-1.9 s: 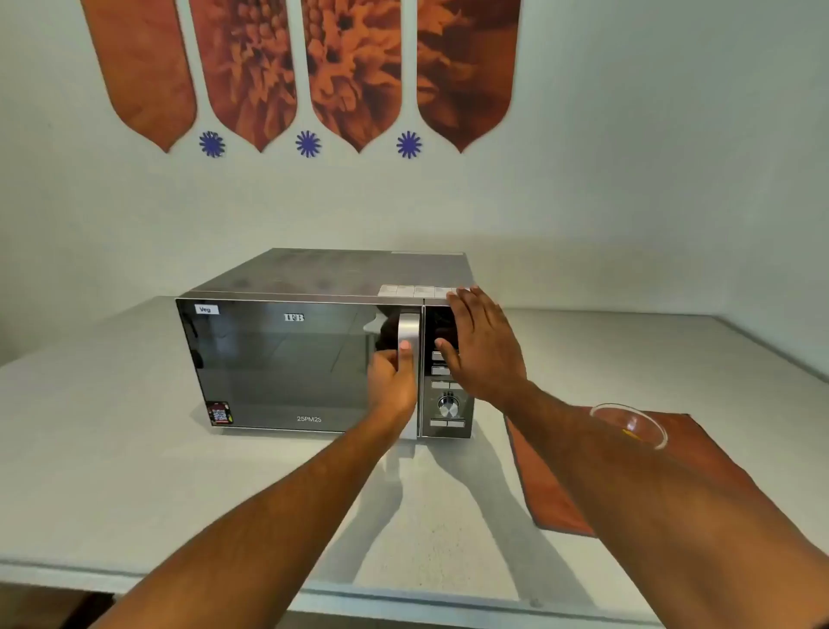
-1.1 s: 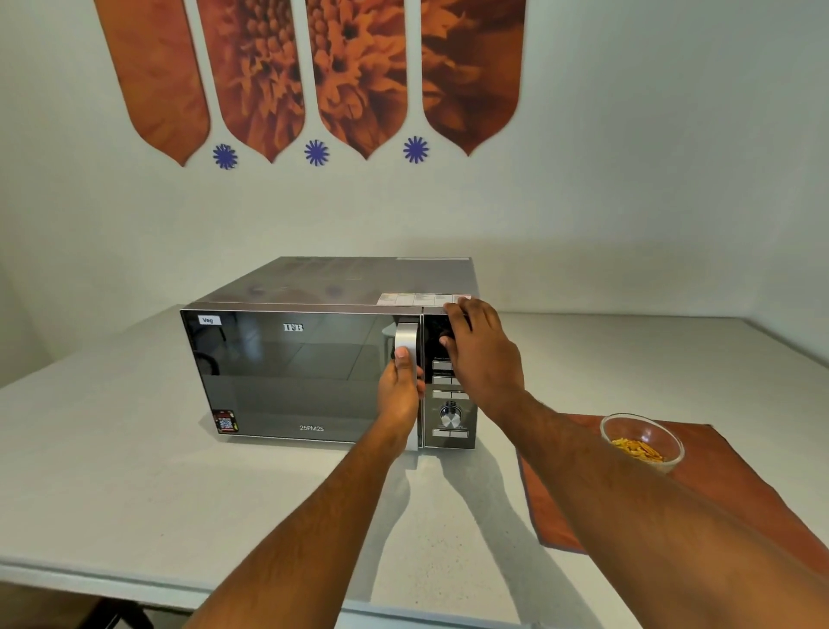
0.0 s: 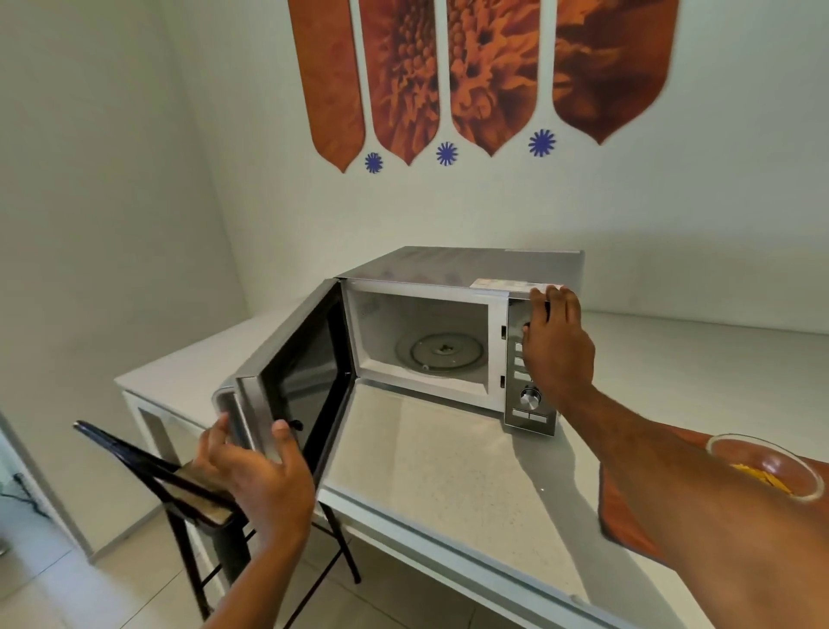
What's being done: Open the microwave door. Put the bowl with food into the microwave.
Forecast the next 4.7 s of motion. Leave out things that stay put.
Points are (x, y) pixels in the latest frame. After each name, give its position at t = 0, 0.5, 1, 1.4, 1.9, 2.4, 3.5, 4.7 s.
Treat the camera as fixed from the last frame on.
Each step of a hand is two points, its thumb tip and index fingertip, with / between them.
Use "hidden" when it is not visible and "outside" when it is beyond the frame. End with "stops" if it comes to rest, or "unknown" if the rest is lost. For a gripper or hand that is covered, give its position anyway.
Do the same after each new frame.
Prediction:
microwave door with silver handle: (298, 383) (277, 376) (265, 372) (263, 375) (273, 382) stops
glass bowl with yellow food: (762, 473) (762, 473) (762, 473) (762, 473) (762, 473) (762, 473) (756, 479) (602, 467)
left hand: (281, 419)/(229, 417) (269, 399)/(190, 415) (214, 392)/(148, 402) (216, 395)/(145, 407) (331, 380)/(275, 386) (547, 399)/(501, 383) (715, 439)/(737, 441) (556, 419)/(579, 418)
right hand: (533, 336)/(542, 299) (530, 338)/(543, 301) (529, 338)/(541, 299) (521, 337)/(540, 294) (582, 364)/(617, 322) (761, 426)/(803, 404) (806, 466)/(780, 449) (634, 437)/(607, 427)

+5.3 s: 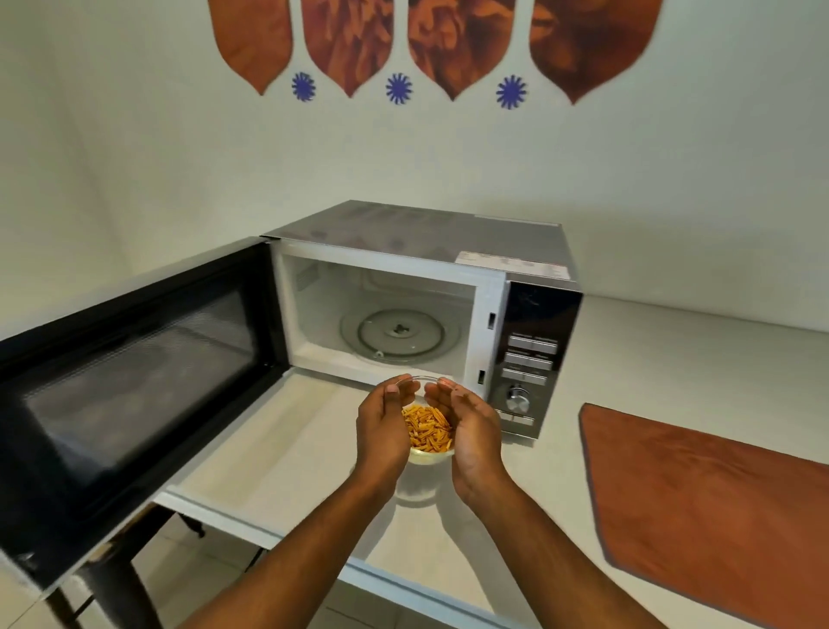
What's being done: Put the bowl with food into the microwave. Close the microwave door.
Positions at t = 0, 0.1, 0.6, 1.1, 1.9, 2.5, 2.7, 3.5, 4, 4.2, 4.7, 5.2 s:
microwave door with silver handle: (143, 389) (143, 389) (143, 389) (143, 389) (143, 389) (143, 389) (143, 389) (143, 389) (155, 377) (161, 379) (178, 385) (262, 398)
glass bowl with yellow food: (426, 423) (410, 406) (390, 344) (388, 320) (400, 315) stops
left hand: (389, 383)/(412, 378) (375, 368)/(398, 363) (358, 326)/(358, 325) (360, 317)/(367, 307) (376, 303)/(383, 298) (368, 307)/(379, 309) (363, 323)/(365, 311) (280, 349)/(248, 307) (48, 375)/outside (41, 423)/outside (33, 446)/outside (232, 376)/(252, 354)
right hand: (450, 393)/(435, 384) (438, 381)/(422, 371) (420, 330)/(411, 320) (411, 309)/(405, 305) (419, 315)/(413, 309) (426, 314)/(414, 314) (427, 316)/(416, 317) (455, 350)/(458, 327) (558, 333)/(557, 279) (547, 344)/(553, 277) (541, 349)/(557, 282) (535, 351)/(556, 281)

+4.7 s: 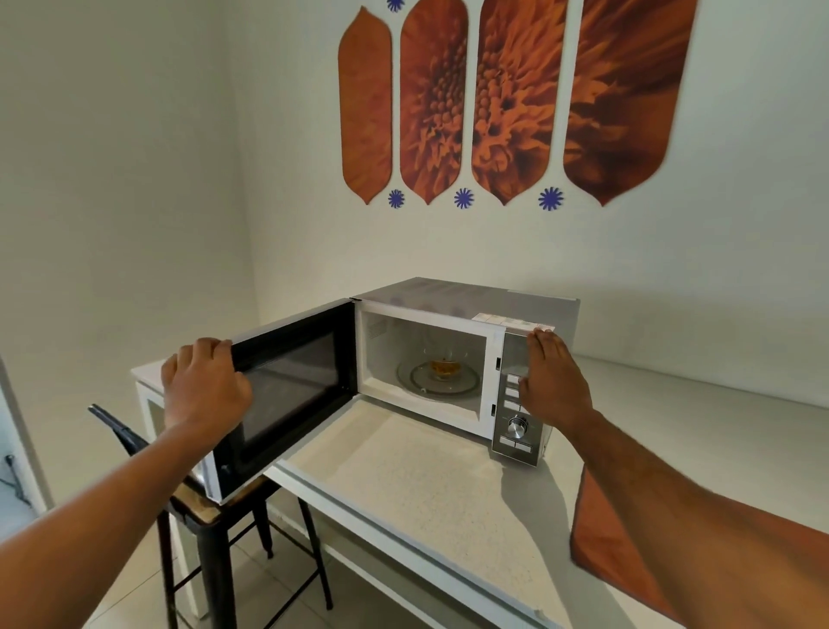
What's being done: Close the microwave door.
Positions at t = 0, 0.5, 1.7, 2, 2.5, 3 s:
microwave door with silver handle: (285, 392) (335, 403) (403, 376) (410, 375) (414, 372) (417, 371)
left hand: (234, 381)/(222, 354) (322, 353)/(332, 347) (478, 346)/(481, 364) (488, 341)/(489, 359) (494, 335)/(491, 351) (495, 337)/(483, 359)
right hand: (521, 380)/(535, 333) (517, 381)/(534, 333) (531, 354)/(532, 333) (530, 355)/(533, 333) (531, 357)/(533, 332) (531, 366)/(534, 330)

